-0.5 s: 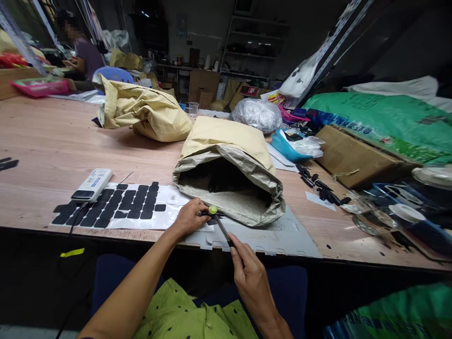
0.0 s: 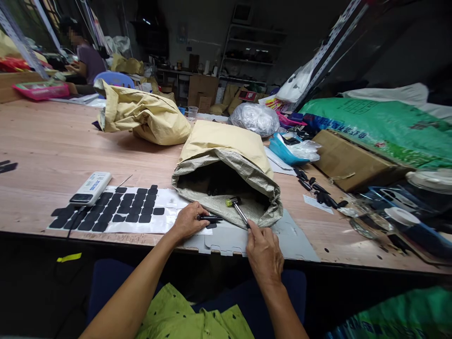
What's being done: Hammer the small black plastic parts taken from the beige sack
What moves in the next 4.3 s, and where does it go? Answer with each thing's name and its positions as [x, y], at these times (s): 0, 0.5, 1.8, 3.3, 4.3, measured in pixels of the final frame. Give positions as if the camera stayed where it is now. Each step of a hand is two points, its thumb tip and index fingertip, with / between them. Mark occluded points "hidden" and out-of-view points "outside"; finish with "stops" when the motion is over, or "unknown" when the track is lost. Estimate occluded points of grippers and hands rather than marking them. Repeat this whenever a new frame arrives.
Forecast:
small hammer with yellow-tipped head: [240, 213] [240, 214] [240, 215] [220, 233] [243, 214]
slim black plastic part: hidden hidden [211, 216] [205, 216] [208, 251]
left hand: [207, 222]/[210, 217] [192, 271]/[198, 268] [206, 219]/[209, 215] [210, 221]/[211, 216] [205, 254]/[209, 249]
right hand: [253, 230]/[250, 220] [251, 233]/[250, 221] [249, 230]/[250, 223] [233, 253]/[227, 237] [253, 230]/[253, 221]

